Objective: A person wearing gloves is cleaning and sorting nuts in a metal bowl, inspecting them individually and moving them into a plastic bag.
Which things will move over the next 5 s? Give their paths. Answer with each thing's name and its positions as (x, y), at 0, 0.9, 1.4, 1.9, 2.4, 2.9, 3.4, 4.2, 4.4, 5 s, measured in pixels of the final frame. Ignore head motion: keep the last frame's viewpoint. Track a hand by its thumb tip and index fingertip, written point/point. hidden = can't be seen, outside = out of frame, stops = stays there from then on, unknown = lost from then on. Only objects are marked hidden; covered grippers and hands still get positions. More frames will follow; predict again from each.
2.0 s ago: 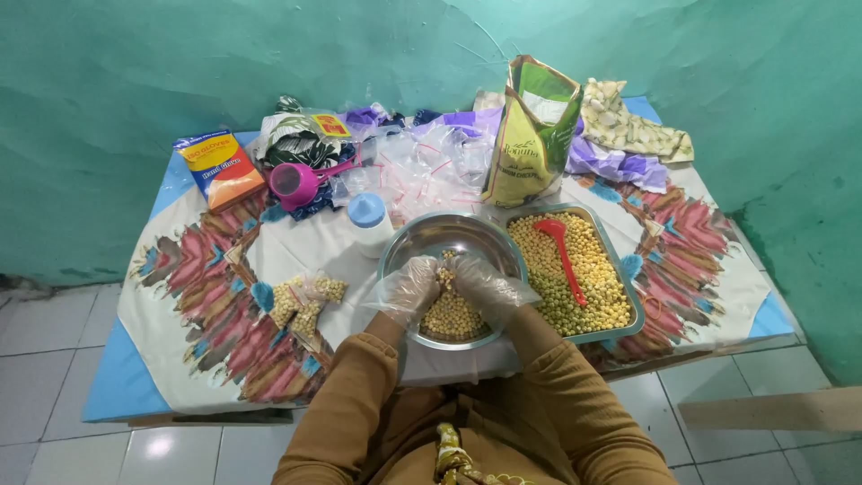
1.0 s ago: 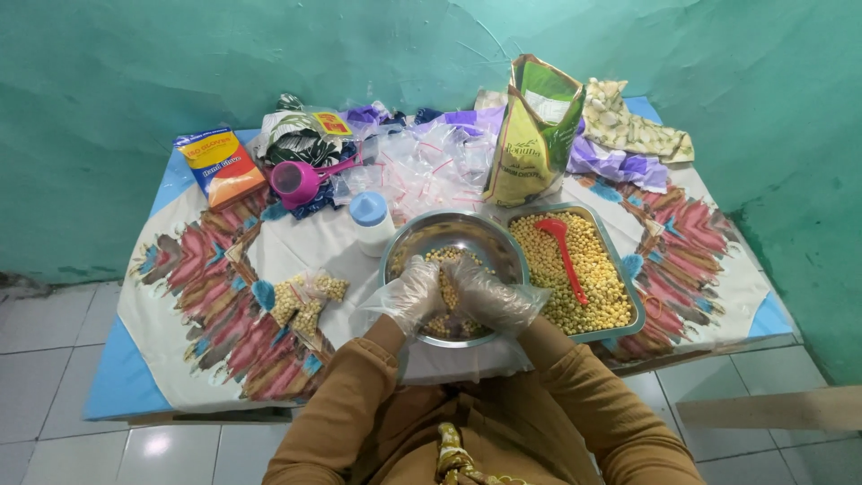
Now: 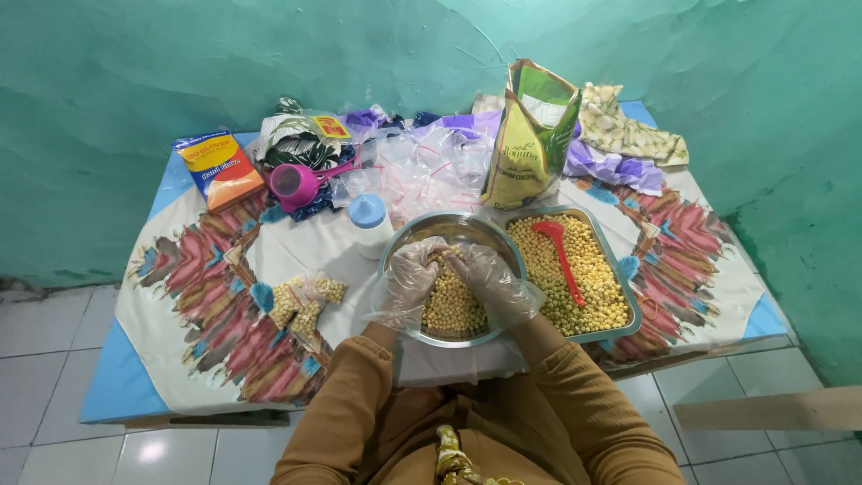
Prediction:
left hand: (442, 262)/(450, 247) (438, 298)/(447, 285) (444, 261)/(451, 261) (439, 335)/(424, 289) (438, 285)/(443, 280) (442, 272)/(436, 262) (447, 321)/(439, 273) (447, 272)/(457, 258) (432, 278)/(450, 264) (444, 328)/(428, 263)
right hand: (449, 260)/(462, 262) (445, 297)/(444, 301) (453, 268)/(463, 263) (470, 336)/(456, 262) (436, 307)/(446, 278) (446, 276)/(455, 272) (458, 341)/(453, 274) (468, 281)/(457, 249) (473, 264)/(450, 245) (466, 324)/(458, 263)

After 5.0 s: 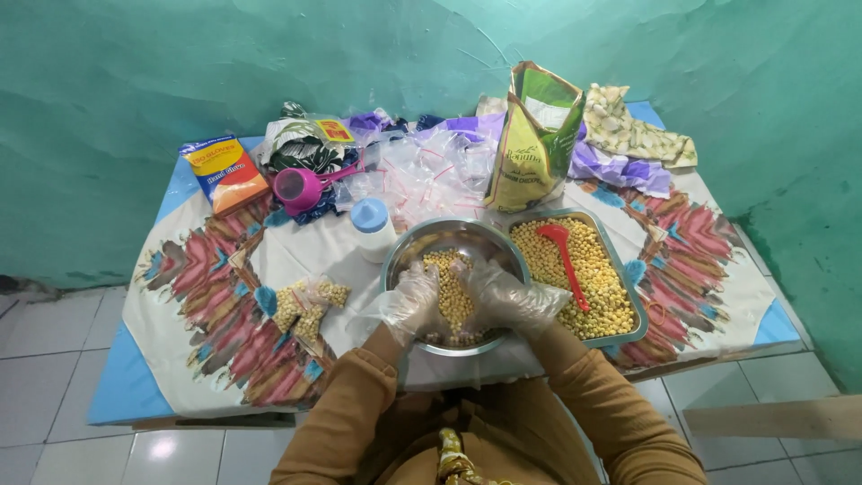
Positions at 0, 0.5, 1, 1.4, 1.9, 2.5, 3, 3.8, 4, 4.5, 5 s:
loose yellow nuts: (451, 294) (453, 296) (455, 303) (456, 298) (454, 275) (455, 300) (454, 284) (450, 279) (452, 290) (454, 299) (455, 292)
left hand: (446, 333)/(430, 267) (419, 299)/(412, 298) (453, 257)/(442, 247) (448, 334)/(428, 282) (448, 290)/(449, 287) (452, 269)/(457, 259) (448, 318)/(440, 296) (436, 270)/(427, 266) (429, 256)/(403, 255) (448, 281)/(445, 268) (445, 292)/(442, 278)
right hand: (467, 329)/(460, 267) (446, 293)/(445, 271) (451, 280)/(457, 270) (463, 305)/(464, 274) (458, 275)/(459, 285) (450, 261)/(444, 255) (448, 316)/(448, 299) (429, 324)/(447, 294) (444, 314)/(445, 273) (439, 279)/(445, 271) (457, 287)/(457, 274)

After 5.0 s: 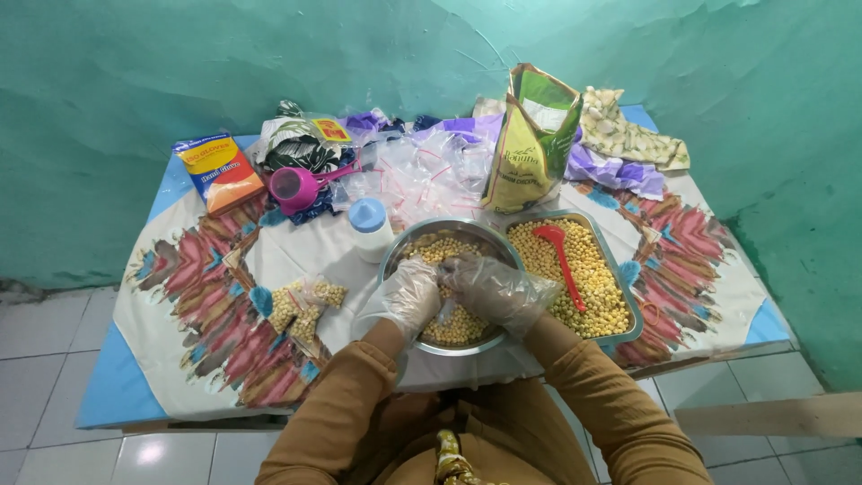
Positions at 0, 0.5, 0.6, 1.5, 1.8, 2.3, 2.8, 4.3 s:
loose yellow nuts: (450, 294) (450, 294) (450, 294) (451, 315) (450, 301) (448, 302) (448, 312) (448, 311)
left hand: (440, 294)/(437, 281) (456, 330)/(442, 307) (455, 324)/(444, 305) (445, 317)/(438, 265) (445, 333)/(436, 267) (435, 311)/(438, 297) (440, 288)/(439, 281) (459, 261)/(464, 250)
right hand: (452, 290)/(452, 276) (449, 326)/(455, 289) (445, 318)/(450, 292) (436, 301)/(444, 280) (460, 331)/(451, 266) (438, 303)/(451, 301) (487, 288)/(456, 276) (447, 280)/(459, 281)

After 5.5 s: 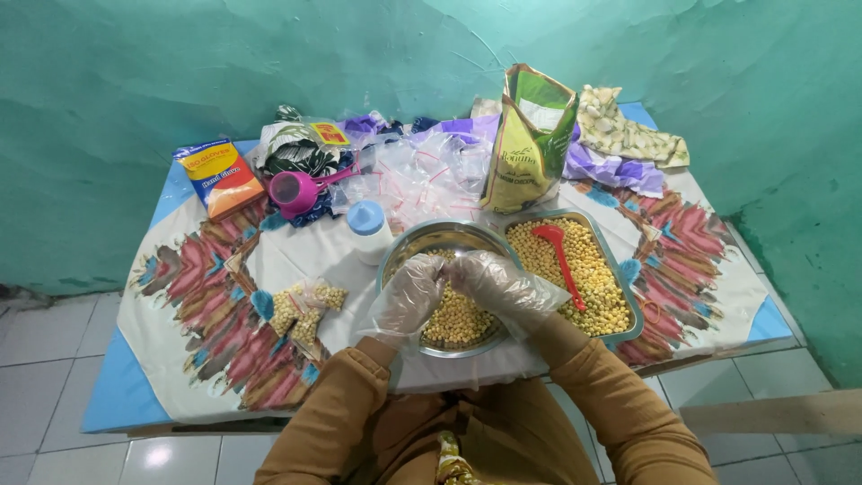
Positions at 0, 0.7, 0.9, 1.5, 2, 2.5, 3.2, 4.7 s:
small clear zip bag: hidden (439, 179) (435, 181) (437, 183) (437, 218) (440, 264) stops
left hand: (444, 273)/(442, 277) (434, 190)/(428, 172) (435, 191)/(426, 171) (430, 188)/(425, 167) (437, 222)/(428, 203) (436, 248)/(433, 242) (445, 251)/(439, 246) (443, 263)/(429, 230)
right hand: (446, 267)/(446, 280) (440, 192)/(453, 171) (440, 202)/(454, 174) (440, 183)/(441, 164) (443, 217)/(448, 191) (448, 254)/(454, 229) (451, 253)/(454, 238) (465, 248)/(459, 260)

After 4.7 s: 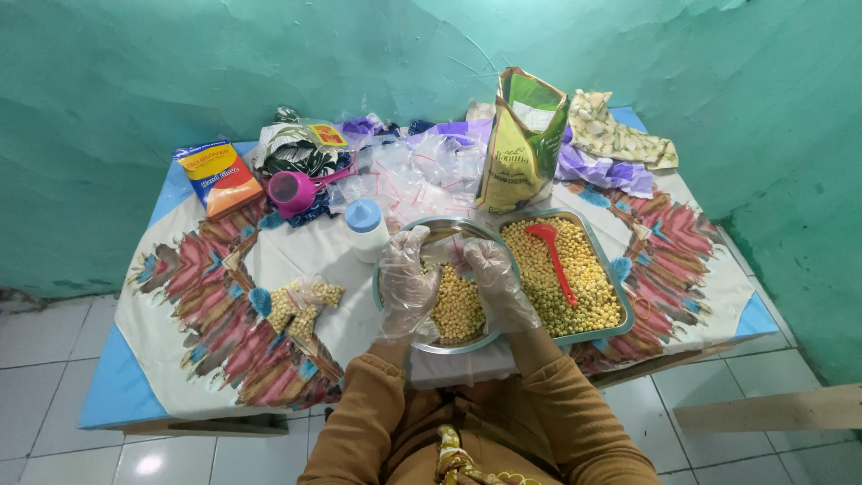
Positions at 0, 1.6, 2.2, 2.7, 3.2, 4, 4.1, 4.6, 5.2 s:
small clear zip bag: (439, 261) (418, 268) (432, 274) (430, 275) (430, 274) (422, 269) (422, 268) (433, 275) (433, 275)
left hand: (441, 261)/(428, 228) (446, 257)/(420, 231) (456, 272)/(439, 248) (463, 275)/(446, 253) (463, 274)/(446, 254) (453, 263)/(428, 243) (454, 264)/(429, 243) (466, 276)/(448, 250) (460, 279)/(445, 251)
right hand: (463, 246)/(457, 257) (456, 280)/(455, 283) (439, 258)/(432, 246) (438, 257)/(425, 245) (442, 245)/(430, 227) (439, 293)/(448, 291) (448, 290)/(450, 288) (450, 260)/(442, 254) (441, 255)/(430, 242)

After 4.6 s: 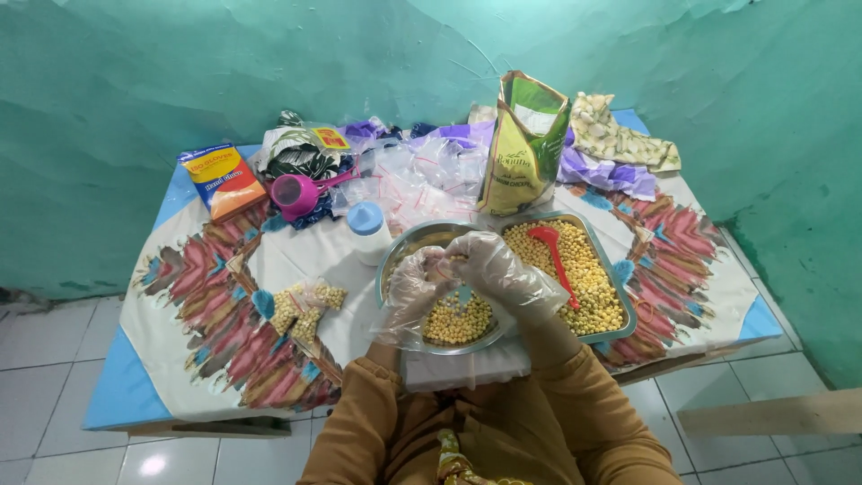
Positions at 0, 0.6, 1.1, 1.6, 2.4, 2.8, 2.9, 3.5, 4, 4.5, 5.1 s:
loose yellow nuts: (457, 321) (457, 321) (457, 321) (443, 309) (459, 322) (459, 322) (459, 322) (459, 322) (446, 312) (450, 318) (463, 321)
left hand: (468, 280)/(451, 254) (463, 283)/(447, 255) (461, 278)/(445, 253) (447, 253)/(429, 242) (460, 272)/(444, 255) (460, 281)/(451, 268) (463, 283)/(453, 268) (468, 281)/(453, 260) (454, 254)/(435, 243) (455, 260)/(433, 242) (472, 282)/(456, 260)
right hand: (452, 264)/(444, 258) (443, 259)/(433, 246) (450, 248)/(438, 229) (433, 337)/(438, 285) (457, 266)/(452, 260) (447, 269)/(437, 263) (447, 270)/(435, 263) (457, 254)/(441, 249) (459, 276)/(451, 265) (447, 297)/(438, 305) (457, 265)/(445, 258)

